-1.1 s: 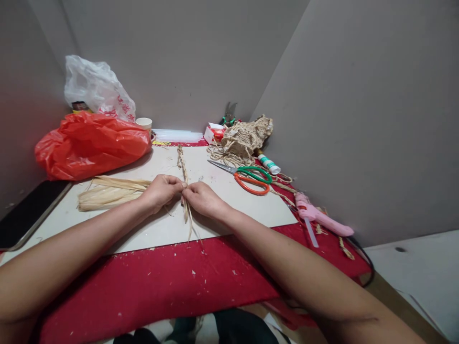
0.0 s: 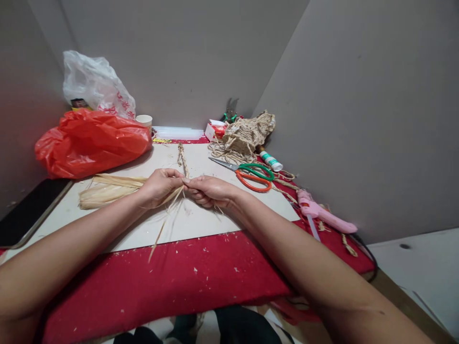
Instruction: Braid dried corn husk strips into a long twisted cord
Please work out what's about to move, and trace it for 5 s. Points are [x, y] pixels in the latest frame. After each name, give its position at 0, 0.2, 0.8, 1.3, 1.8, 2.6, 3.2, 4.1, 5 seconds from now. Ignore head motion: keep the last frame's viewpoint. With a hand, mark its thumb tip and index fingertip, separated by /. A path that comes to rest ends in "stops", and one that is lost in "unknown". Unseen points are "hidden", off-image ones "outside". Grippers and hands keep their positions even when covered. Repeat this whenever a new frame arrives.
braided corn husk cord: [184, 168] [183, 169] [188, 168] [186, 168] [187, 170] [186, 171] [185, 172] hidden [180, 192]
wide dried corn husk: [118, 181] [118, 181] [118, 181] [118, 181] [118, 181] [118, 181] [118, 181] [107, 189] [89, 165]
left hand: [187, 183]/[184, 182] [187, 182]/[183, 183] [188, 187]/[191, 187] [187, 196]/[193, 188] [183, 185]/[185, 181] [186, 191]/[187, 197] [190, 189]/[188, 197] unknown
right hand: [182, 180]/[197, 192] [182, 186]/[198, 194] [184, 188]/[187, 196] [184, 185]/[199, 190] [185, 189]/[188, 192] [187, 190]/[191, 199] [188, 192]/[191, 203] [123, 175]/[123, 179] [95, 156]/[96, 143]

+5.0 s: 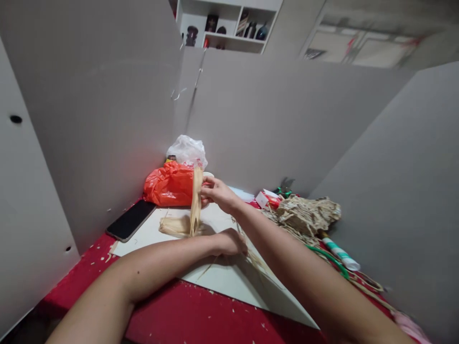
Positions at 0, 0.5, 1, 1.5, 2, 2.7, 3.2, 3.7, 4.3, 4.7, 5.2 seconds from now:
braided corn husk cord: [244, 244] [244, 217] [245, 219] [241, 215] [243, 215] [243, 218] [242, 216] [247, 219] [253, 221] stops
wide dried corn husk: [196, 199] [287, 292] [256, 303] [245, 305] [258, 304] [244, 310] [277, 300] [179, 213] stops
narrow corn husk strip: hidden hidden hidden hidden hidden [396, 233] [310, 298] [287, 267] [271, 245] [272, 248] [273, 255]
left hand: [249, 254]/[247, 254] [252, 247]/[250, 251] [252, 238]/[250, 242] [248, 232]/[247, 238] [250, 234]/[248, 240] [248, 232]/[247, 239] [250, 236]/[250, 240] unknown
right hand: [199, 194]/[199, 185] [282, 267]/[277, 261] [256, 266]/[259, 267] [248, 253]/[250, 260] [251, 252]/[255, 262] [370, 234]/[374, 241] [258, 258]/[271, 265] [225, 190]/[225, 203] [273, 239]/[275, 243] [272, 241]/[271, 242] [270, 244]/[266, 246]

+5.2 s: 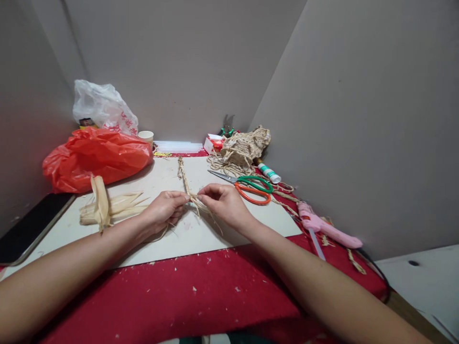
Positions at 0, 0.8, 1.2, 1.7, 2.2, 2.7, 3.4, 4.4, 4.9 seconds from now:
left hand: [192, 199]/[189, 204] [194, 199]/[190, 207] [195, 201]/[193, 209] [195, 201]/[192, 211] [196, 200]/[193, 211] [193, 201]/[185, 211] [193, 201]/[183, 210] [191, 203]/[180, 209] [196, 198]/[187, 212]
right hand: [200, 197]/[198, 200] [199, 199]/[197, 201] [200, 201]/[200, 211] [201, 202]/[204, 211] [199, 200]/[202, 209] [198, 203]/[201, 212] [193, 207]/[195, 207] [181, 224]/[186, 217] [185, 199]/[188, 210]

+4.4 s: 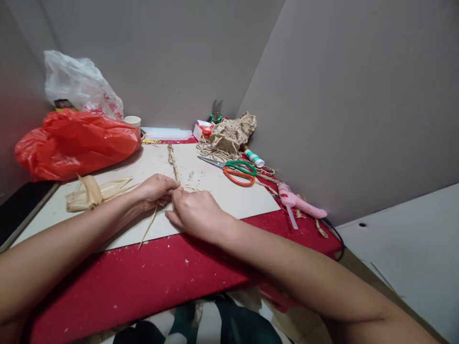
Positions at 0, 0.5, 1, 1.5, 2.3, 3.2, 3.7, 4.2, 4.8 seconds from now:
left hand: [182, 187]/[171, 192] [187, 181]/[178, 195] [183, 188]/[177, 195] [178, 194]/[179, 200] [174, 182]/[173, 188] [182, 187]/[181, 197] [181, 187]/[178, 195] [179, 189]/[179, 198] [182, 192]/[173, 196]
right hand: [173, 206]/[178, 200] [176, 182]/[180, 193] [178, 189]/[187, 198] [176, 188]/[181, 196] [177, 188]/[181, 191] [179, 188]/[182, 197] [178, 190]/[183, 200] [184, 188]/[190, 196] [182, 201]/[184, 204]

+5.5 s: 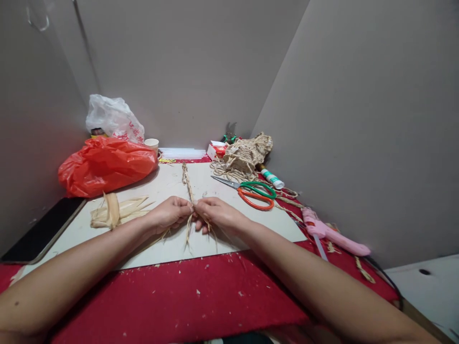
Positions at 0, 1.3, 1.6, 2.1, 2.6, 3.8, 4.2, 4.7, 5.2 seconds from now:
left hand: [198, 210]/[192, 218] [197, 235]/[192, 241] [189, 205]/[189, 210] [191, 213]/[192, 222] [195, 213]/[192, 221] [198, 210]/[185, 216] [199, 212]/[188, 217] [200, 214]/[191, 218] [192, 217]/[191, 222]
right hand: [193, 199]/[197, 213] [190, 213]/[197, 218] [191, 212]/[192, 217] [192, 213]/[194, 222] [193, 214]/[194, 224] [195, 220]/[196, 227] [193, 241]/[207, 253] [192, 208]/[199, 218] [190, 212]/[201, 219]

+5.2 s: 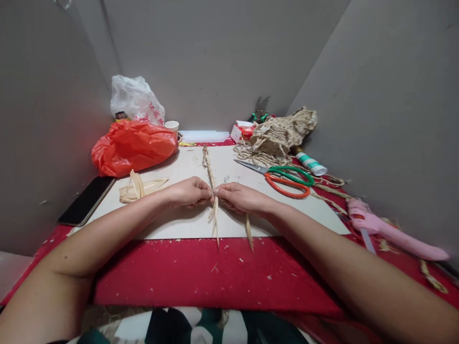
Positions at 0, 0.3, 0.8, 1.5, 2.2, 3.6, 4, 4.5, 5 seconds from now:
wide dried corn husk: [137, 185] [137, 185] [141, 198] [165, 217] [187, 223] hidden [117, 195] stops
narrow corn husk strip: hidden hidden hidden hidden hidden [198, 232] [196, 230] [191, 221] [179, 199]
left hand: [213, 199]/[212, 203] [185, 169]/[179, 175] [141, 177]/[129, 180] [196, 188]/[195, 179] [214, 193]/[207, 192] unknown
right hand: [211, 194]/[222, 201] [215, 190]/[229, 198] [214, 193]/[227, 201] [214, 192]/[230, 199] [214, 188]/[230, 197] [215, 196]/[226, 198] [215, 192]/[230, 195] [218, 189]/[223, 195] [219, 188]/[218, 196]

